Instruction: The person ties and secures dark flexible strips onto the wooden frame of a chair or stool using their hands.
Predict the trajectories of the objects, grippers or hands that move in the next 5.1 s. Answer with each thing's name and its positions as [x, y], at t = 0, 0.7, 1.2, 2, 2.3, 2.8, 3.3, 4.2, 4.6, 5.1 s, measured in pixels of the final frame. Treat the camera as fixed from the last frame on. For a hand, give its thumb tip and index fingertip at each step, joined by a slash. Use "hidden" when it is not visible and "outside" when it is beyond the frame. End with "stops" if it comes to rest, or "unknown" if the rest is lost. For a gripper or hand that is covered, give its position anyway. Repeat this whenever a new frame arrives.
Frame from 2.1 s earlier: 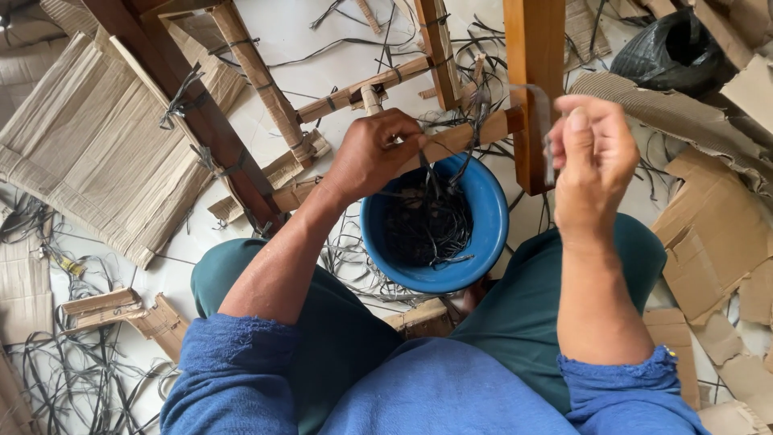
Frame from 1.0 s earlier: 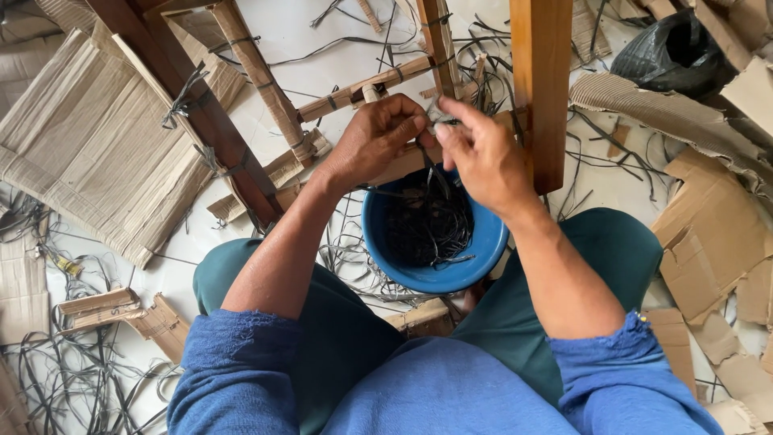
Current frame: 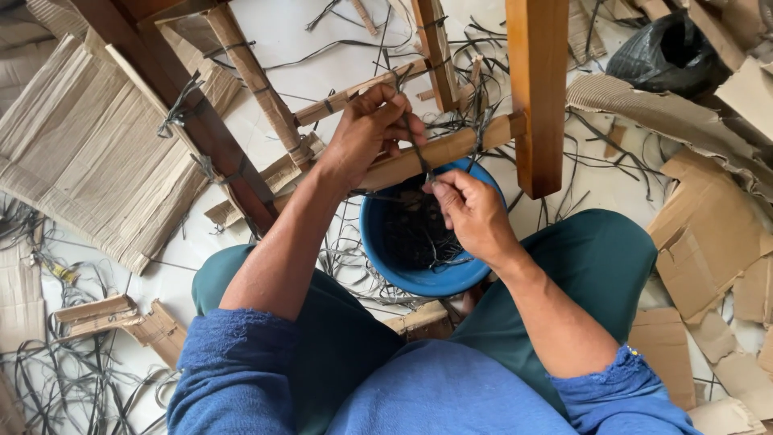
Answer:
left hand: [403, 96]/[410, 108] [405, 104]/[411, 112] [426, 145]/[438, 142] [418, 135]/[423, 140] [416, 137]/[421, 143] [412, 151]/[428, 135] [408, 150]/[414, 110] [398, 136]/[405, 97] [404, 126]/[410, 130] [402, 120]/[407, 132]
right hand: [437, 183]/[426, 187] [444, 180]/[435, 204] [460, 155]/[452, 175] [443, 147]/[443, 146] [427, 158]/[428, 155] [430, 160]/[420, 152] [442, 140]/[441, 118] [459, 151]/[459, 156] [466, 168]/[455, 181] [467, 170]/[459, 188]

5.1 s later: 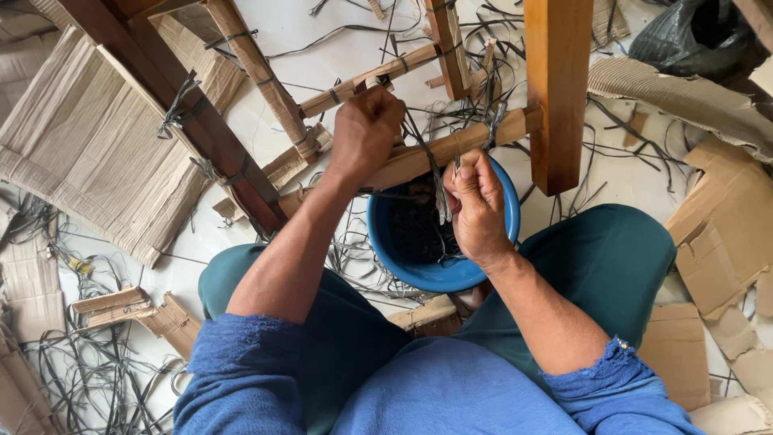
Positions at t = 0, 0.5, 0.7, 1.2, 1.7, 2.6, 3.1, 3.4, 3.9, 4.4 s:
black plastic tying strip: [428, 153] [425, 153] [425, 152] [428, 157] [407, 158] stops
wooden chair frame: [367, 82] [367, 82] [367, 82] [367, 82] [367, 82] [333, 94] [338, 97] [341, 92] [341, 87] [339, 81]
blue plastic bucket of strips: [443, 217] [443, 217] [443, 217] [443, 217] [443, 217] [443, 217] [443, 217] [443, 217] [455, 210] [547, 172]
left hand: [399, 111]/[405, 123] [391, 96]/[393, 108] [391, 96]/[390, 103] [389, 74]/[388, 90] [342, 82]/[356, 88] [166, 157]/[230, 156] [166, 163]/[219, 156] [163, 160]/[207, 157] [163, 158]/[211, 156] [164, 154]/[213, 150]
right hand: [467, 164]/[459, 183] [463, 162]/[456, 179] [459, 165]/[458, 185] [449, 171]/[451, 193] [450, 185]/[433, 178] [552, 121]/[536, 113] [552, 125]/[516, 121] [524, 121]/[508, 133] [501, 190]/[526, 181] [607, 190]/[611, 195]

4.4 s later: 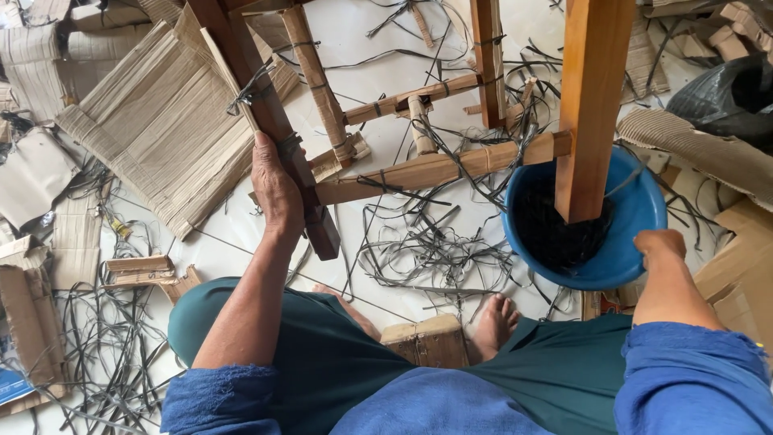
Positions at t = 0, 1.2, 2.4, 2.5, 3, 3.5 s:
wooden chair frame: [411, 99] [416, 104] [444, 97] [445, 96] stops
blue plastic bucket of strips: [583, 215] [567, 211] [567, 211] [567, 211] [575, 218] [626, 217]
left hand: [255, 138]/[290, 142] [272, 179]/[313, 184] [299, 168]/[336, 171] [299, 165]/[330, 166] [297, 167]/[326, 162] [295, 181]/[322, 190]
right hand: [643, 242]/[647, 248] [597, 82]/[582, 111] [721, 88]/[619, 99] [713, 81]/[650, 100] [643, 231]/[659, 226] [713, 88]/[616, 87]

